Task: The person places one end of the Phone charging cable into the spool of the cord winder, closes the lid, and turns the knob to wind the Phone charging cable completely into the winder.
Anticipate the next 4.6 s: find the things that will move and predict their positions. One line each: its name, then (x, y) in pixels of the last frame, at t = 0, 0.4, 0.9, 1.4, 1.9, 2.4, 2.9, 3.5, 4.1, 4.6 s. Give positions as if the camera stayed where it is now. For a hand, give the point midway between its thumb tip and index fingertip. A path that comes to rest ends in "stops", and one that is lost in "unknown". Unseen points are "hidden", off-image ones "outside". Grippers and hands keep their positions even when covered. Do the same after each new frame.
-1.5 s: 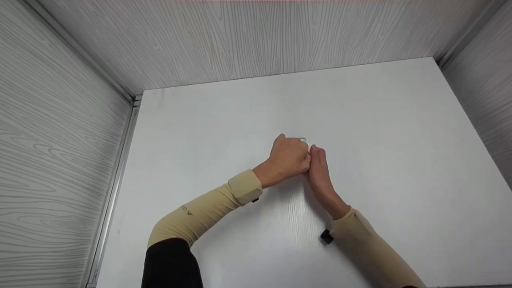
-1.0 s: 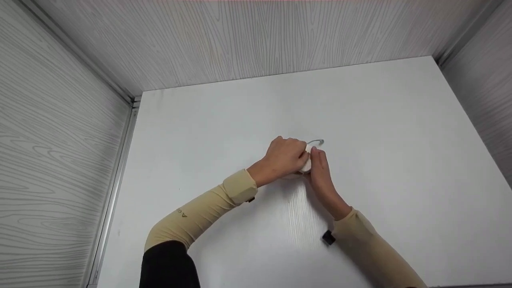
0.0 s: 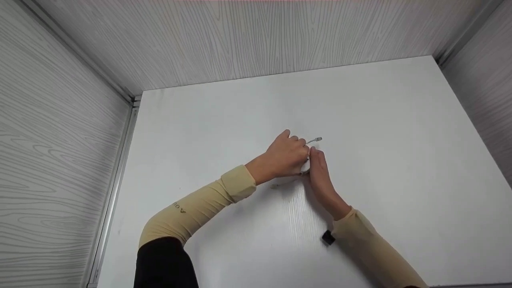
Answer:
grey phone charging cable: (312, 142) (310, 141) (312, 141) (296, 185) (298, 184) (300, 164) (302, 145) (304, 148) (308, 145) (310, 145)
left hand: (299, 155) (298, 155) (302, 150) (298, 151) (299, 158) (301, 156) (301, 156) (296, 155) (290, 149) (288, 146)

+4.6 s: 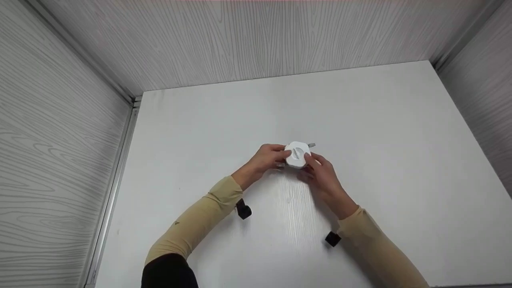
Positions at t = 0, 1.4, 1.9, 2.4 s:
white cord winder: (298, 154) (288, 157) stops
right hand: (303, 151) (285, 155) stops

